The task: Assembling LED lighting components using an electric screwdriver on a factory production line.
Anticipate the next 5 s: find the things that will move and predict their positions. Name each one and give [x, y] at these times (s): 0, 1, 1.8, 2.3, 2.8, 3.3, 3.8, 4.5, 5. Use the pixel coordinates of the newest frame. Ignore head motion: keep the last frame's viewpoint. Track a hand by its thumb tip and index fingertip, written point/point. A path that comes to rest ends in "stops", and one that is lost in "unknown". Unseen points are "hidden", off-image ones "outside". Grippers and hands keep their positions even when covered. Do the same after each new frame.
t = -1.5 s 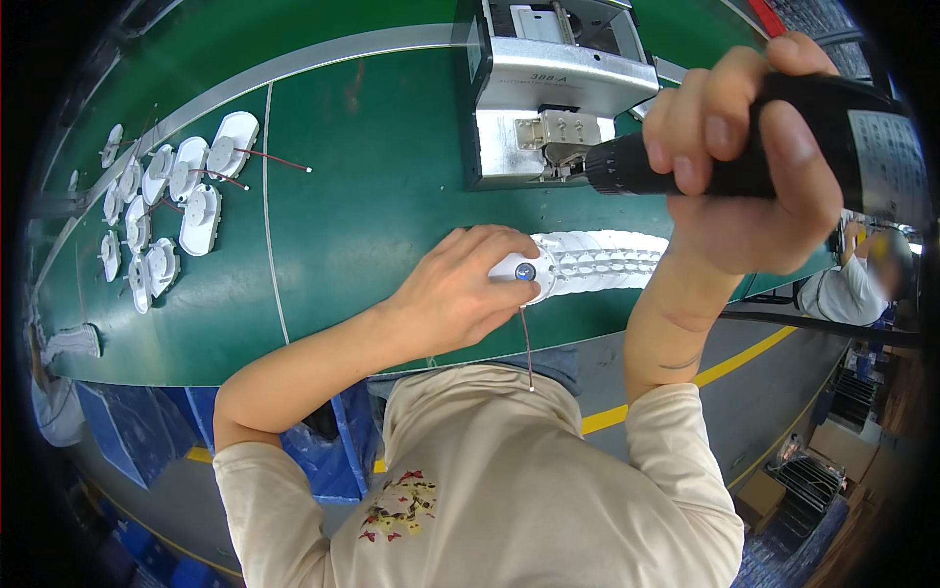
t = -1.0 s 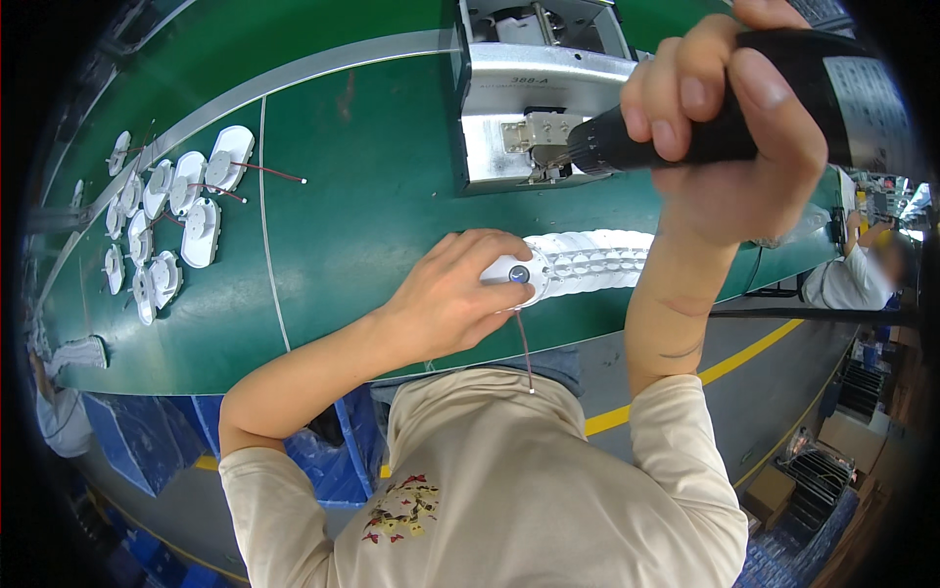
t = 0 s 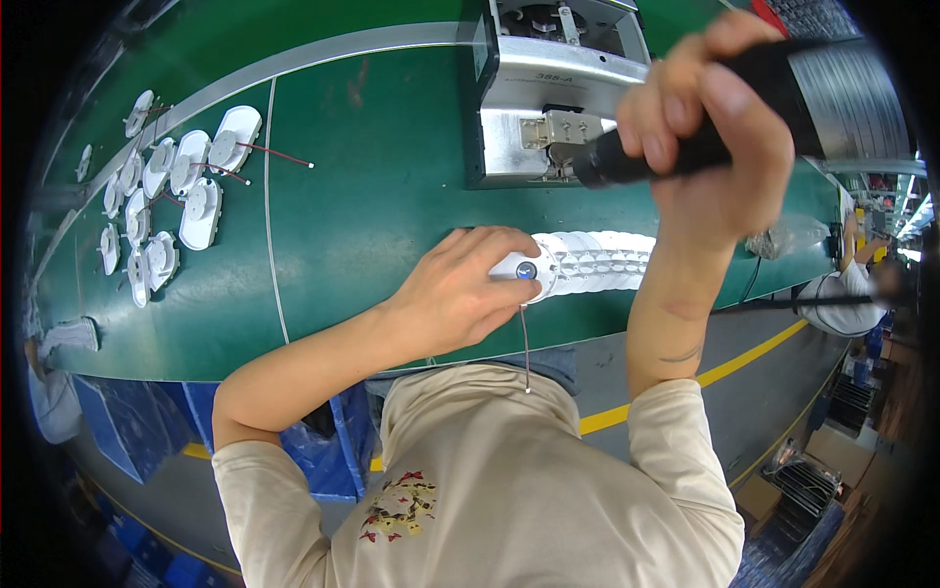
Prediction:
black electric screwdriver: [742, 115] [713, 210] [713, 281] [687, 332] [785, 289] [789, 306] [782, 305] [787, 322] [782, 316]
white LED module with red wire: [523, 270] [520, 269] [521, 268] [524, 273] [364, 160] outside stops
white LED module with red wire: [139, 112] [139, 112] [139, 112] [139, 112] [139, 112] [238, 42] [242, 133] [600, 288] [606, 277]
left hand: [505, 307]/[527, 290] [511, 303]/[530, 290] [509, 302]/[534, 287] [506, 312]/[532, 296] [351, 190]/[352, 147] [243, 58]/[233, 40] [246, 160]/[259, 67] [507, 299]/[544, 283] [524, 301]/[560, 289]
right hand: [737, 95]/[715, 31] [704, 222]/[707, 125] [708, 306]/[738, 209] [616, 348]/[668, 278] [802, 335]/[825, 249] [753, 330]/[786, 266] [756, 332]/[794, 268] [761, 355]/[792, 282] [760, 357]/[794, 280]

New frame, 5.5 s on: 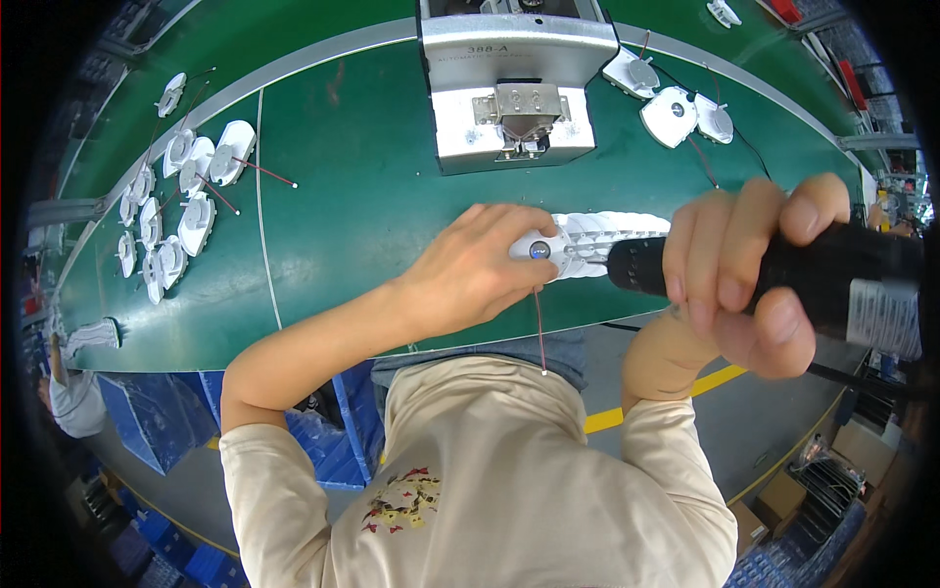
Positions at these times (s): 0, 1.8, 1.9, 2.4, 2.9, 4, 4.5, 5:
black electric screwdriver: [771, 276] [699, 77] [671, 39] [636, 235] [623, 276] [786, 340] [767, 345] [770, 346]
white LED module with red wire: [535, 251] [496, 251] [495, 251] [498, 250] [498, 249] outside stops
white LED module with red wire: [170, 94] [170, 94] [170, 94] hidden hidden [236, 34] [368, 324] [499, 261]
left hand: [523, 287]/[545, 272] [495, 286]/[510, 274] [497, 285]/[510, 275] [492, 284]/[509, 275] [480, 295]/[500, 277] [252, 44]/[226, 11] [434, 290]/[477, 218] [503, 286]/[526, 257]
right hand: [765, 332]/[801, 213] [746, 60]/outside [682, 11]/outside [601, 258]/[661, 153] [534, 306]/[586, 215] [735, 367]/[785, 288] [709, 375]/[775, 299] [696, 378]/[768, 303]

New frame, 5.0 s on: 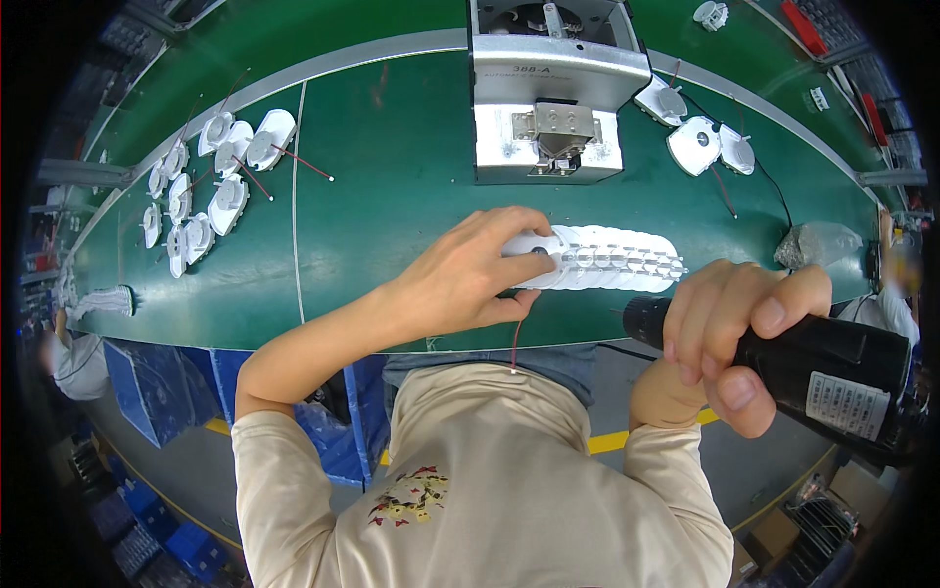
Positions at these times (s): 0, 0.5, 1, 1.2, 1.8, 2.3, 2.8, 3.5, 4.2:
black electric screwdriver: [771, 360] [766, 193] [699, 54] [718, 150] [669, 221] [684, 59] [679, 258] [754, 308] [773, 338]
white LED module with red wire: [532, 259] [529, 250] [507, 245] [511, 245] [506, 245] [511, 249] [513, 253] [450, 235] outside
white LED module with red wire: [270, 140] [270, 140] [270, 140] [270, 140] [270, 140] [270, 140] [270, 140] [270, 140] [316, 150]
left hand: [523, 296]/[546, 269] [520, 294]/[543, 273] [515, 294]/[533, 275] [516, 297]/[542, 273] [517, 294]/[538, 272] [514, 295]/[537, 272] [517, 297]/[541, 274] [449, 272]/[471, 235] [310, 188]/[317, 146]
right hand: [700, 388]/[771, 318] [811, 220]/[835, 97] [641, 41]/outside [715, 149]/[723, 37] [576, 226]/[629, 155] [667, 43]/outside [633, 272]/[686, 184] [757, 361]/[828, 258] [718, 362]/[784, 287]

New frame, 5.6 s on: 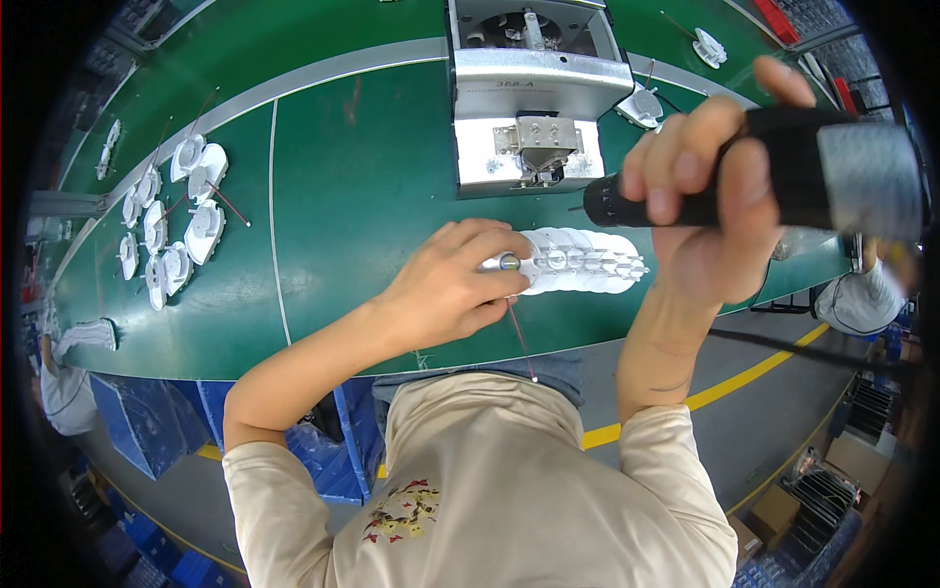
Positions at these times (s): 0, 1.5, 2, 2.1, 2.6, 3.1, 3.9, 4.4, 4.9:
black electric screwdriver: [756, 179] [684, 87] [703, 107] [689, 198] [664, 290] [667, 302] [693, 256] [650, 270] [593, 258]
white LED module with red wire: [504, 265] [490, 262] [489, 265] [489, 265] [488, 266] [487, 265] [488, 260] [477, 263] [470, 266]
left hand: [500, 300]/[518, 287] [499, 300]/[518, 286] [497, 302]/[518, 288] [498, 299]/[519, 287] [496, 298]/[521, 288] [492, 307]/[521, 290] [484, 293]/[504, 272] [493, 290]/[510, 271] [494, 284]/[513, 267]
right hand: [746, 163]/[752, 49] [642, 71]/outside [614, 100]/[651, 11] [638, 196]/[665, 98] [575, 295]/[641, 223] [567, 301]/[626, 240] [590, 262]/[637, 158] [575, 280]/[611, 186] [538, 265]/[540, 160]

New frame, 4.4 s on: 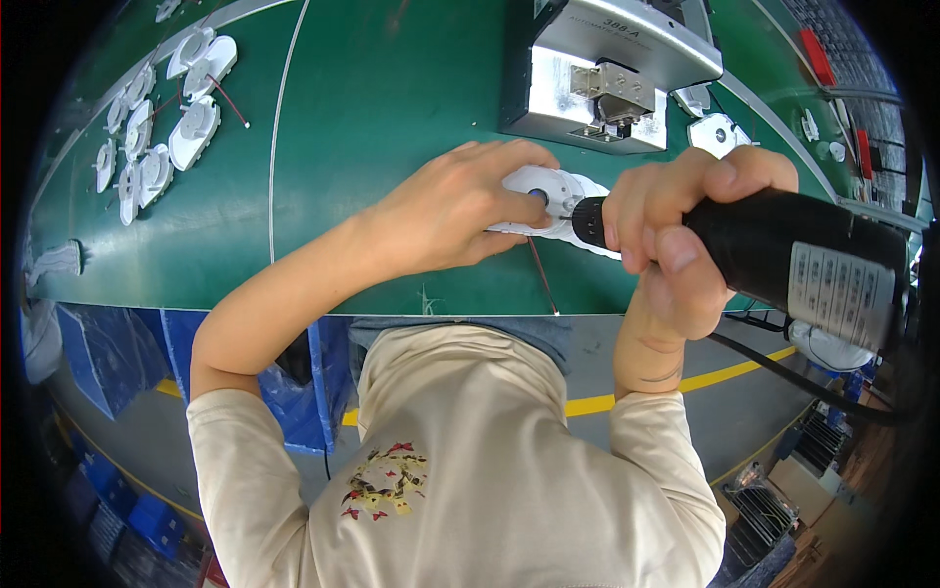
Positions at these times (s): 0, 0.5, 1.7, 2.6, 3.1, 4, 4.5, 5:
black electric screwdriver: [749, 247] [715, 219] [727, 216] [828, 256] [809, 243] [811, 243] [820, 259] [831, 282]
white LED module with red wire: [535, 200] [520, 203] [528, 201] outside stops
white LED module with red wire: hidden hidden hidden outside outside [295, 162] [310, 205] [639, 220]
left hand: [517, 238]/[541, 220] [519, 231]/[546, 217] [525, 233]/[549, 218] outside outside [399, 166]/[361, 143] [304, 236]/[304, 211] [517, 242]/[546, 229]
right hand: [668, 238]/[726, 155] [635, 212]/[687, 102] [669, 233]/[729, 116] [782, 264]/[844, 167] [767, 253]/[820, 165] [779, 256]/[806, 142] [790, 272]/[827, 161] [782, 291]/[837, 188]

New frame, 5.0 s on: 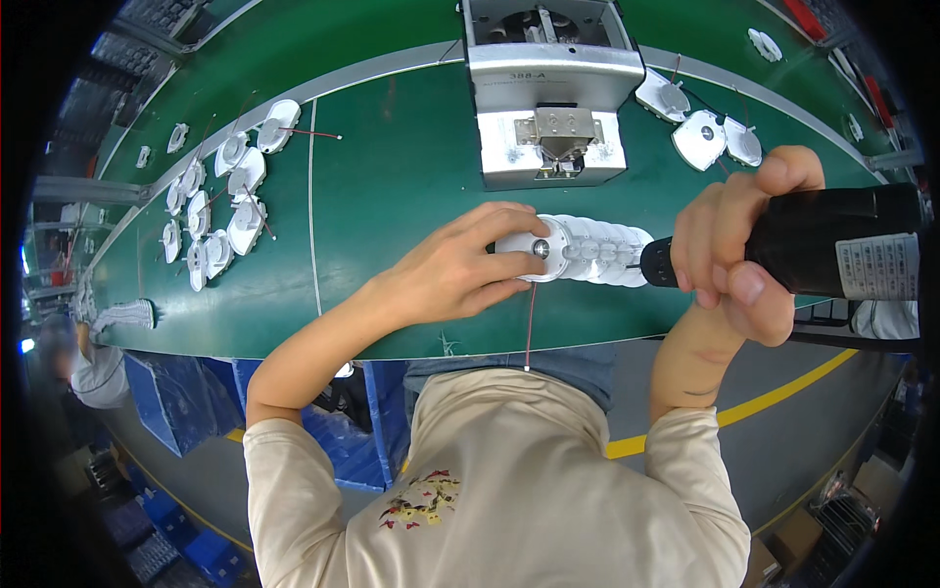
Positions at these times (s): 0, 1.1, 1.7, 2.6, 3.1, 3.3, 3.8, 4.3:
black electric screwdriver: [793, 247] [771, 227] [734, 127] [685, 160] [650, 169] [659, 152] [666, 56] [642, 216]
white LED module with red wire: [535, 248] [553, 252] [527, 250] [533, 248] stops
left hand: [518, 285]/[538, 270] [544, 289]/[560, 274] [530, 290]/[536, 264] [518, 283]/[537, 265] stops
right hand: [739, 276]/[766, 137] [728, 260]/[754, 101] [718, 127]/outside [637, 150]/[647, 24] [554, 194]/[570, 121] [589, 179]/[612, 68] [630, 56]/outside [600, 234]/[632, 125]

